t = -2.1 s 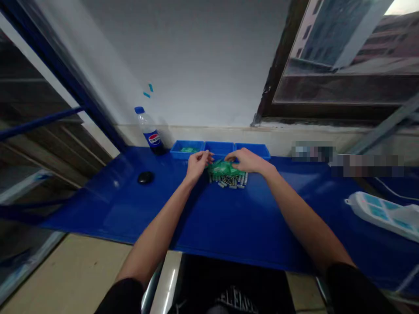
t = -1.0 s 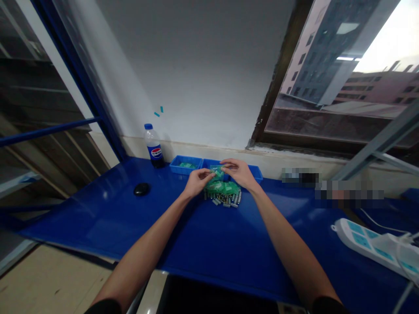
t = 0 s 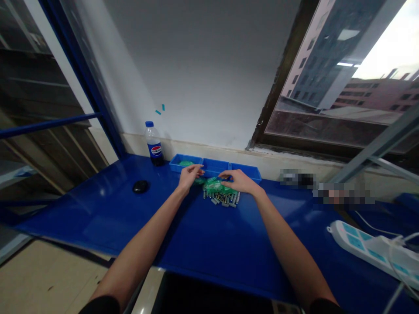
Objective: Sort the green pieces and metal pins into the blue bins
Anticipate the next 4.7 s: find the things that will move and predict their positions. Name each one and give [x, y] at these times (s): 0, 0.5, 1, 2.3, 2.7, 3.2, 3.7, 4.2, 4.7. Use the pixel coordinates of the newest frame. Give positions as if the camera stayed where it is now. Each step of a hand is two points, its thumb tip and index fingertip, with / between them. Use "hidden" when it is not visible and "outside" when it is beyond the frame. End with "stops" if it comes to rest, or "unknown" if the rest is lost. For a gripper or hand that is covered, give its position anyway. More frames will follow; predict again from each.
green plastic packet: hidden [219, 182] [218, 171] [188, 163] [188, 163] hidden hidden hidden hidden
green plastic packet: hidden hidden hidden [227, 172] [221, 175] [189, 163] [189, 163] [189, 163] hidden
green plastic packet: hidden hidden hidden hidden hidden [229, 186] [234, 179] [221, 175] [192, 162]
left hand: [202, 165]/[204, 167] [211, 179]/[214, 178] [215, 172]/[213, 170] [215, 172]/[214, 168] [220, 179]/[216, 187] [200, 163]/[202, 164] [206, 166]/[209, 168] [220, 179]/[216, 186] [197, 159]/[200, 163]
right hand: [223, 183]/[218, 178] [224, 181]/[218, 176] [221, 173]/[224, 173] [230, 174]/[225, 169] [225, 175]/[224, 166] [232, 189]/[227, 181] [236, 181]/[228, 177] [224, 175]/[221, 161] [229, 180]/[227, 175]

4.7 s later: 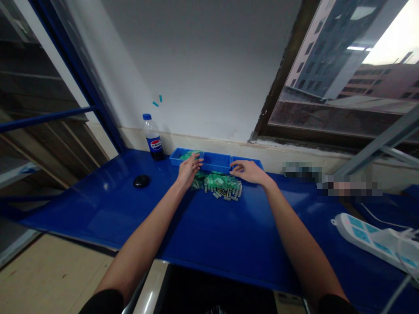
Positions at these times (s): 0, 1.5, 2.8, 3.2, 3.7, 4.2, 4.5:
green plastic packet: hidden [228, 181] [213, 162] [189, 156] stops
green plastic packet: hidden hidden hidden hidden [219, 179] [221, 168] [220, 168]
left hand: [198, 153]/[201, 156] [206, 157]/[209, 162] [210, 160]/[205, 171] [201, 157]/[202, 157] [207, 159]/[209, 162] [211, 162]/[212, 164] [219, 170]/[218, 168]
right hand: [231, 173]/[229, 168] [234, 190]/[224, 178] [226, 168]/[227, 164] [224, 181]/[220, 173] [222, 176]/[219, 175] [228, 167]/[225, 166] [226, 163]/[224, 160]

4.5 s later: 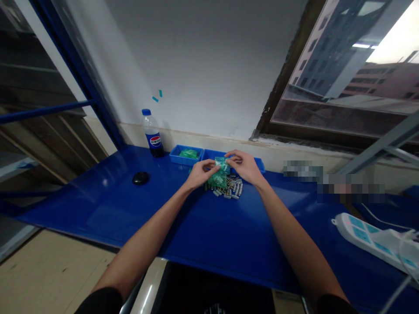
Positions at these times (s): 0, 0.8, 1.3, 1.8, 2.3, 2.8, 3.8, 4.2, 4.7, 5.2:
green plastic packet: [221, 166] [189, 153] [189, 153] [189, 153] [189, 153] hidden hidden hidden hidden hidden
green plastic packet: hidden [220, 179] [219, 177] [222, 168] [215, 162] [190, 152] stops
green plastic packet: hidden hidden hidden hidden [213, 178] [213, 178] [213, 177] [214, 177] [219, 174] [219, 167]
left hand: [220, 168]/[219, 166] [198, 151]/[201, 154] [214, 174]/[218, 171] [219, 170]/[217, 171] [213, 161]/[210, 169] [197, 154]/[199, 154] [208, 168]/[210, 169] [207, 168]/[210, 169] [208, 168]/[210, 169] [220, 171]/[217, 175]
right hand: [227, 161]/[225, 158] [225, 166]/[224, 164] [220, 184]/[216, 171] [225, 168]/[224, 160] [226, 162]/[227, 160] [227, 163]/[227, 161] [219, 181]/[214, 179] [223, 181]/[213, 176] [227, 172]/[222, 172] [223, 164]/[222, 162]

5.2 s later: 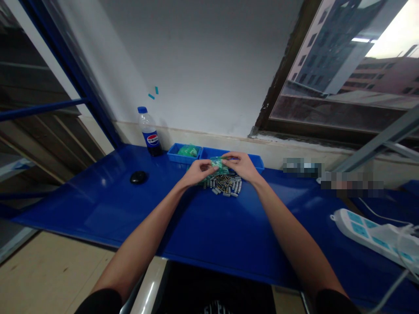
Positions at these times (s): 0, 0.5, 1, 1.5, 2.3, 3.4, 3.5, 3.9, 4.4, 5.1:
green plastic packet: [217, 165] [213, 160] [206, 155] [184, 152] [185, 151] hidden hidden hidden hidden hidden
green plastic packet: hidden hidden hidden [195, 170] [195, 171] [193, 149] [188, 148] [183, 152] [186, 151] [186, 151]
green plastic packet: hidden hidden hidden hidden hidden [197, 172] [197, 172] [195, 172] [199, 173] [197, 162]
left hand: [218, 169]/[215, 173] [213, 161]/[207, 171] [208, 157]/[206, 167] [180, 157]/[180, 153] [189, 170]/[195, 166] [183, 161]/[184, 163] unknown
right hand: [222, 162]/[220, 160] [221, 160]/[221, 159] [213, 164]/[214, 155] [193, 150]/[188, 149] [205, 154]/[199, 154] [197, 150]/[195, 146] [193, 148]/[189, 145] [189, 151]/[182, 148] [210, 158]/[205, 158] [214, 162]/[211, 159]

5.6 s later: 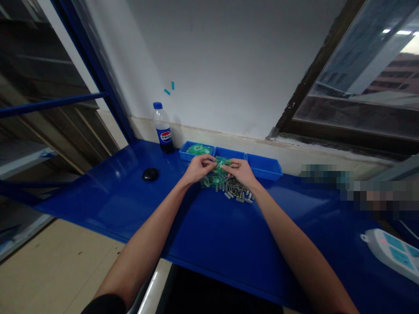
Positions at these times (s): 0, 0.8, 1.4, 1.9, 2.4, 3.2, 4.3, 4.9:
green plastic packet: [221, 163] [198, 150] [198, 148] [198, 148] hidden hidden hidden hidden
green plastic packet: [207, 181] [207, 180] [214, 162] [214, 164] [195, 150] [197, 150] hidden hidden
green plastic packet: [217, 178] [217, 178] [217, 178] [217, 178] [217, 178] [213, 173] [201, 152] [199, 150]
left hand: [218, 165]/[217, 163] [207, 186]/[204, 176] [213, 163]/[211, 159] [207, 165]/[206, 163] [202, 169]/[203, 169] [213, 179]/[209, 172] [205, 170]/[204, 173] [208, 173]/[209, 174]
right hand: [221, 167]/[223, 167] [204, 155]/[199, 153] [219, 165]/[218, 161] [219, 164]/[217, 161] [198, 151]/[196, 148] [217, 159]/[213, 158] [208, 152]/[204, 150] [214, 156]/[206, 156]

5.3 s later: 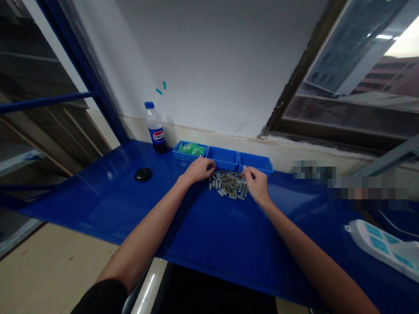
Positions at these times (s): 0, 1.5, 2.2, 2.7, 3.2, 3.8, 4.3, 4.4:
silver metal pin: [244, 173] [229, 161] [224, 156] stops
silver metal pin: hidden hidden hidden [210, 177] [218, 170] [226, 171] [227, 159] [227, 159]
left hand: [213, 170]/[216, 171] [217, 174]/[218, 172] [211, 177]/[214, 175] [208, 176]/[212, 173] [218, 170]/[220, 168] [226, 175]/[224, 171] [213, 178]/[217, 175] [212, 178]/[216, 174]
right hand: [244, 168]/[241, 178] [230, 166]/[229, 160] [238, 164]/[236, 161] [237, 165]/[235, 162] [235, 169]/[232, 165] [229, 172]/[228, 171] [235, 166]/[234, 160] [235, 166]/[235, 161]

